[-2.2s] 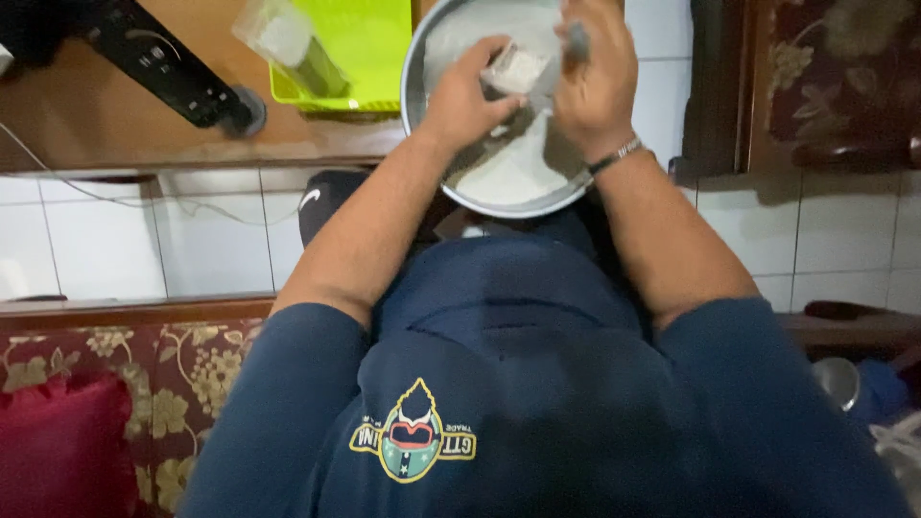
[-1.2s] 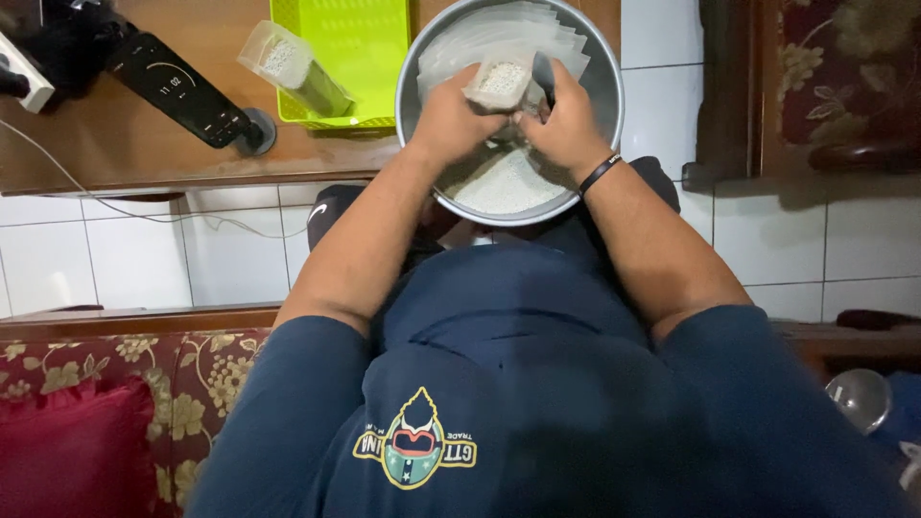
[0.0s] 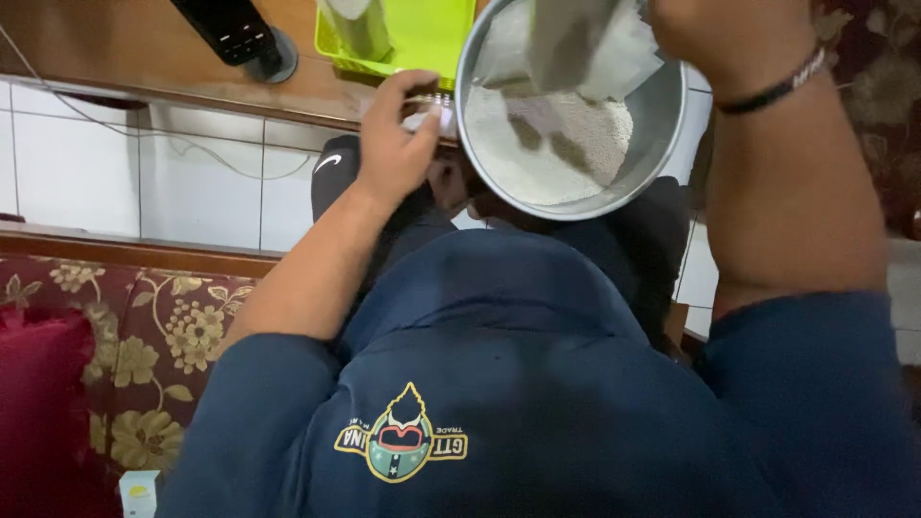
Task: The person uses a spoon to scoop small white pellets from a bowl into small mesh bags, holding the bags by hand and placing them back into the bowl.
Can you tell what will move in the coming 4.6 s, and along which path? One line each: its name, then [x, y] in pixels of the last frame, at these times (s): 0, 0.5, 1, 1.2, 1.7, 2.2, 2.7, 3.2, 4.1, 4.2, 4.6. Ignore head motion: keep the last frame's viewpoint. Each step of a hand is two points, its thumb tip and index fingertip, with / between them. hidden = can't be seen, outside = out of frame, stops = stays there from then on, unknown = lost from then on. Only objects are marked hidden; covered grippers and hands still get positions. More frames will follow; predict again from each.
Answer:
black plastic spoon: hidden hidden hidden [418, 19] outside [516, 39] [602, 77] [616, 66] [704, 60] stops
translucent bag full of white pellets: hidden hidden [430, 34] [424, 47] [436, 38] [449, 12] stops
translucent mesh bag: hidden hidden hidden hidden hidden hidden hidden hidden [597, 62] [598, 59] [595, 88]
left hand: [433, 111]/[434, 78] [344, 154]/[344, 140] [353, 158]/[355, 142] [355, 158]/[358, 142] [359, 157]/[360, 145] [356, 157]/[357, 143] [532, 106]/[523, 57] [543, 95]/[526, 45] [535, 85]/[527, 62] [536, 87]/[533, 68] [529, 91]/[533, 86]

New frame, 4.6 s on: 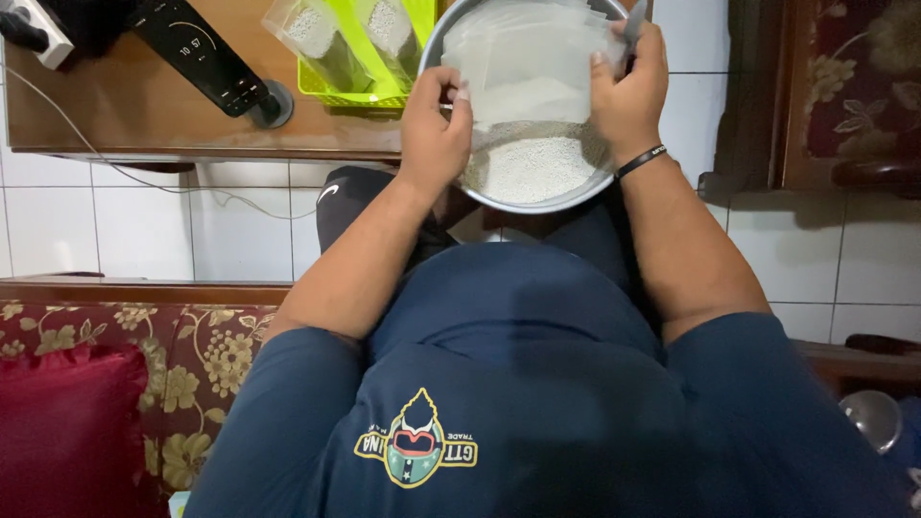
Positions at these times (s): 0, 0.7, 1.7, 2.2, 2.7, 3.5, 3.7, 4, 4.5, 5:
black plastic spoon: [632, 35] [536, 123] [566, 134] [678, 62] [619, 66] [574, 72] [570, 72] [570, 69] [585, 60] [586, 61]
translucent mesh bag: [530, 81] [506, 136] [537, 145] [549, 86] [514, 97] [515, 102] [511, 110] [508, 103] [513, 110] [503, 108]
left hand: [460, 93]/[465, 89] [506, 135]/[494, 105] [539, 133]/[535, 97] [480, 110]/[460, 73] [443, 100]/[429, 82] [474, 95]/[475, 98] [479, 92]/[477, 93] [470, 93]/[471, 94] [461, 121]/[496, 102] [445, 112]/[466, 105]
right hand: [604, 55]/[615, 35] [503, 146]/[505, 103] [567, 137]/[551, 111] [619, 100]/[631, 90] [593, 110]/[574, 100] [545, 91]/[551, 97] [543, 85]/[543, 99] [543, 75]/[545, 90] [557, 72]/[557, 83] [559, 71]/[558, 74]

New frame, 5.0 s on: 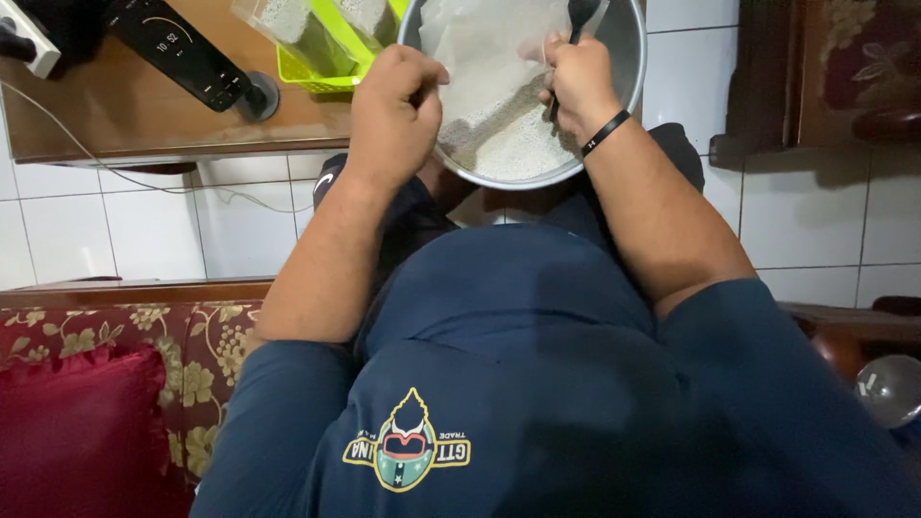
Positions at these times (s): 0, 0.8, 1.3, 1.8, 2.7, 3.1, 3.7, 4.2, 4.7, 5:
black plastic spoon: [577, 26] [582, 21] [527, 145] [595, 29] [504, 50] [523, 47] [556, 42] [563, 55] [555, 89] [559, 107]
translucent mesh bag: [489, 83] [478, 97] [496, 82] [469, 62] [449, 47] [444, 46] [470, 45] [480, 51] [476, 53] [491, 60]
left hand: [425, 92]/[446, 82] [404, 107]/[413, 33] [515, 158]/[513, 18] [497, 101]/[473, 8] [489, 74]/[448, 13] [483, 67]/[445, 23] [498, 89]/[461, 13] [503, 98]/[467, 10] [512, 106]/[470, 2] [512, 109]/[478, 28]
right hand: [548, 38]/[548, 43] [546, 44]/[555, 49] [548, 117]/[532, 110] [572, 51]/[573, 30] [526, 70]/[517, 60] [500, 81]/[498, 75] [587, 52]/[576, 50] [601, 63]/[602, 79] [592, 108]/[580, 91] [591, 123]/[587, 104]

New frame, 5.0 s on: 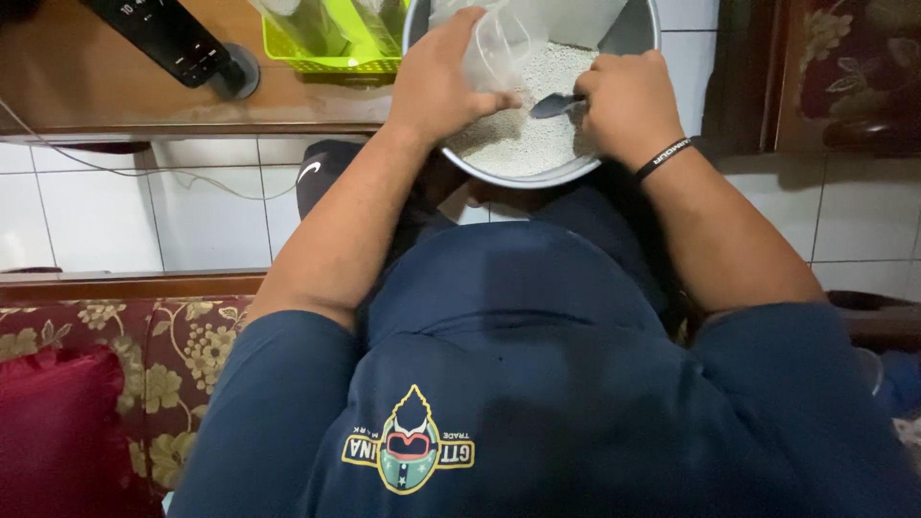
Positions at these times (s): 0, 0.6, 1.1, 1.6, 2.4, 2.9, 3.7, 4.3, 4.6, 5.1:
black plastic spoon: [560, 104] [548, 131] [606, 62] [562, 21] [549, 133] [585, 24] [513, 120] [620, 36] [563, 23] [540, 115]
right hand: [592, 122]/[588, 102] [578, 129]/[559, 123] [652, 58]/[625, 55] [610, 34]/[593, 20] [590, 120]/[574, 116] [628, 35]/[608, 18] [543, 120]/[538, 115] [664, 38]/[652, 33] [610, 29]/[599, 21] [574, 113]/[565, 102]

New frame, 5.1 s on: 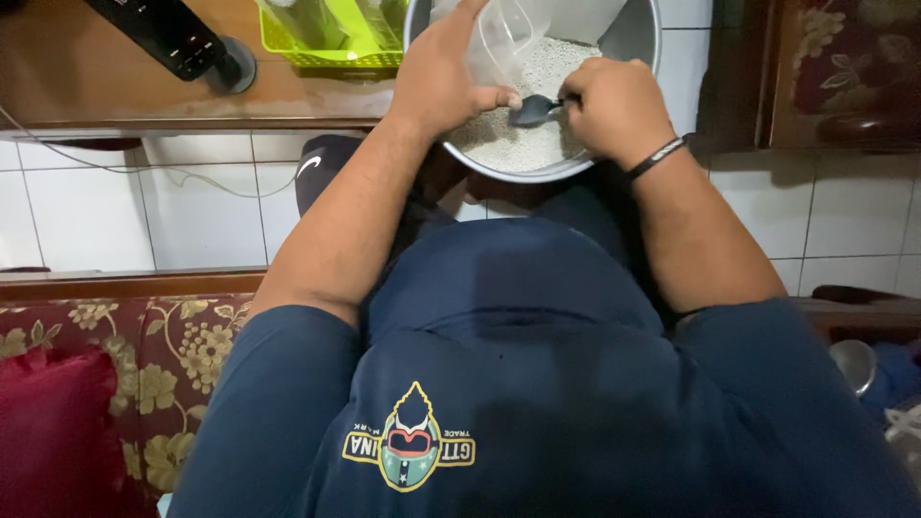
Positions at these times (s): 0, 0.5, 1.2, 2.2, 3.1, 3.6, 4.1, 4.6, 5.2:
black plastic spoon: [541, 108] [555, 106] hidden [625, 6] [541, 49] [531, 75] [526, 80] [529, 71] [566, 33]
translucent mesh bag: [505, 40] [514, 42] [514, 44] [513, 47] [477, 47] [499, 45] [492, 42] stops
left hand: [527, 108]/outside [518, 104]/[496, 4] [519, 109]/[500, 6] [521, 107]/outside [505, 23]/outside [534, 27]/outside [523, 13]/outside [523, 42]/outside [522, 74]/outside

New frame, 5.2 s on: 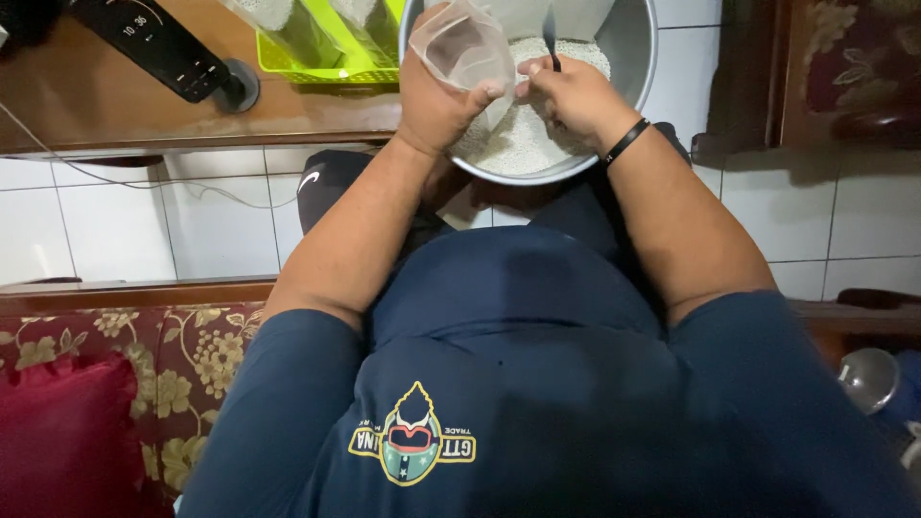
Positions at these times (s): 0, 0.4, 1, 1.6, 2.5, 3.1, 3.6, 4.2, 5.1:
black plastic spoon: [551, 43] [568, 39] [574, 44] [554, 48] [550, 95] [567, 17] [531, 23] [529, 93] [600, 44]
translucent mesh bag: [469, 58] [482, 68] [493, 76] [487, 54] [495, 56] [504, 60] [504, 66] [482, 44] [496, 60]
left hand: [498, 88]/[464, 12] [511, 102]/[486, 21] [528, 107]/[502, 33] [510, 90]/[464, 14] [523, 115]/[483, 24] [516, 117]/[485, 20] [514, 119]/[490, 19] [499, 76]/[463, 15] [507, 106]/[484, 17]
right hand: [532, 70]/[520, 74] [534, 64]/[535, 83] [538, 72]/[531, 69] [553, 63]/[558, 47] [581, 89]/[571, 84] [616, 22]/[611, 23] [578, 31]/[567, 33] [566, 96]/[555, 86] [647, 46]/[631, 35]

